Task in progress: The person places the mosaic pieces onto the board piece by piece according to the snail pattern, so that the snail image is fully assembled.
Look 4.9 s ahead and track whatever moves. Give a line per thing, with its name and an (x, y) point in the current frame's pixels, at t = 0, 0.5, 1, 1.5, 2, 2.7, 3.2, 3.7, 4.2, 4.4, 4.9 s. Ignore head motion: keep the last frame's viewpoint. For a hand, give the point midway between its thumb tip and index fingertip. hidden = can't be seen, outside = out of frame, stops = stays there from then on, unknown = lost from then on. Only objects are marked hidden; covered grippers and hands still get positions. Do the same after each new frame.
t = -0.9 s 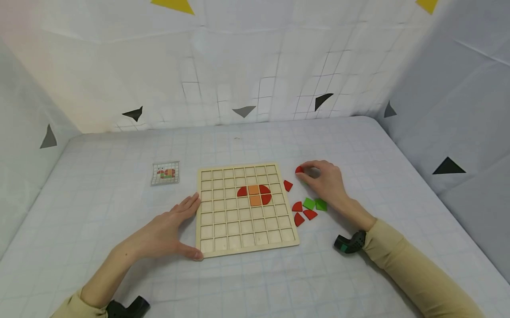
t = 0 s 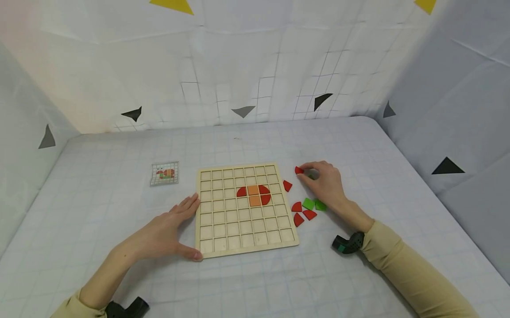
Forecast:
red quarter-circle tile: (299, 170) (283, 180) (256, 197) (243, 201) stops
right hand: (305, 172) (290, 181) (264, 197) (251, 202) (250, 202) (251, 203) (252, 202) (269, 190) (303, 188) (309, 187) (305, 197)

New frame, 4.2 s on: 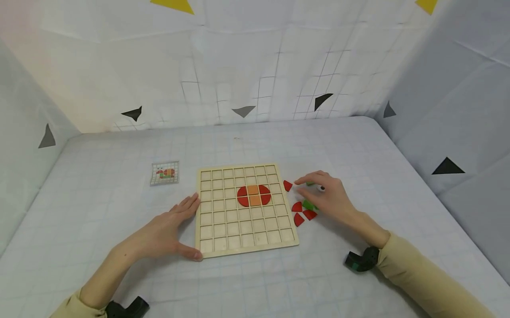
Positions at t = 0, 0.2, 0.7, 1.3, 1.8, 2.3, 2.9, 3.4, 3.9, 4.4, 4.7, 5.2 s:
red quarter-circle tile: (297, 207) (297, 207) (297, 207) (296, 203) (300, 197) (301, 195) (302, 191) (304, 189) (282, 199) (269, 208) stops
right hand: (303, 188) (309, 187) (305, 197) (304, 205) (306, 200) (310, 194) (309, 195) (309, 194) (288, 202) (274, 212) stops

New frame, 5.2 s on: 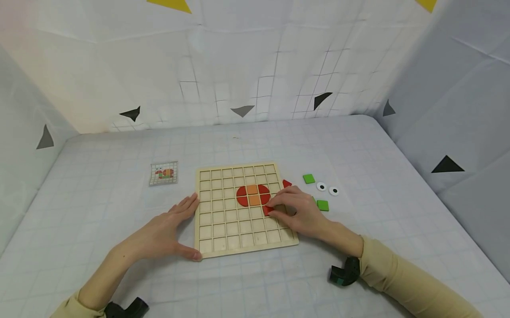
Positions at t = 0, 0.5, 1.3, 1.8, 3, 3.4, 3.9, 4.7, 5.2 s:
green square tile: (309, 178) (309, 178) (309, 178) (309, 178) (298, 184) (274, 203) (263, 211) (257, 211) (256, 212)
right hand: (274, 212) (274, 213) (294, 191) (319, 178) (310, 186) (285, 204) (271, 212) (266, 214) (267, 215)

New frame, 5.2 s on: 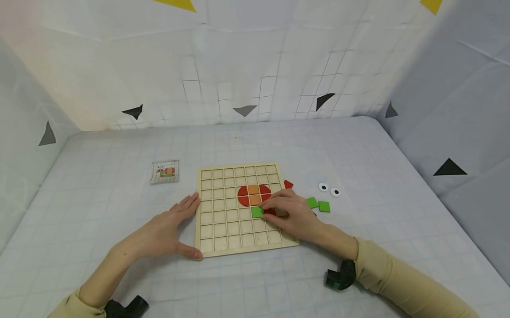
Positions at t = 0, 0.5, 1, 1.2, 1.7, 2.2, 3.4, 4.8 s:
green square tile: (312, 202) (312, 202) (312, 202) (312, 202) (311, 203) (311, 202) (270, 209) (245, 213)
right hand: (268, 215) (269, 214) (304, 202) (318, 202) (324, 204) (321, 205) (279, 212) (252, 215)

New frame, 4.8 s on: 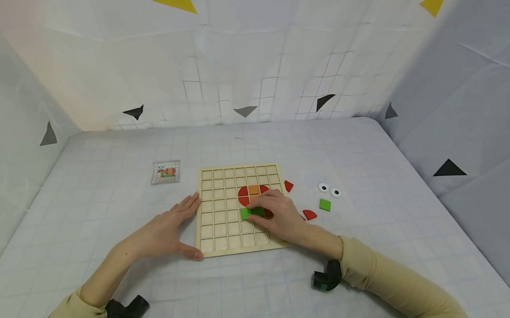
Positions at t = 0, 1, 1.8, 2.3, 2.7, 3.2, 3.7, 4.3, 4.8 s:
green square tile: (325, 205) (325, 205) (325, 205) (325, 204) (325, 204) (325, 204) (292, 203) (248, 214) (235, 215)
right hand: (253, 215) (253, 215) (316, 204) (337, 207) (338, 207) (337, 207) (305, 206) (259, 217) (245, 216)

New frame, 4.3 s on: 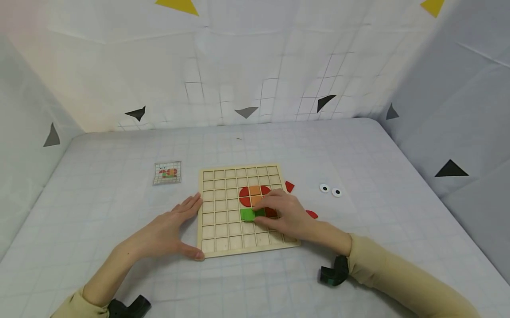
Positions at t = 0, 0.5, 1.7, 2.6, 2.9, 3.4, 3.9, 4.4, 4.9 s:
green square tile: (249, 215) (236, 216) (244, 206) (308, 199) stops
red quarter-circle tile: (301, 219) (301, 219) (301, 219) (301, 219) (301, 219) (298, 217) (296, 209) (267, 211) (235, 217)
right hand: (260, 217) (246, 217) (255, 208) (319, 202) (310, 217) (305, 219) (303, 212) (273, 212) (241, 219)

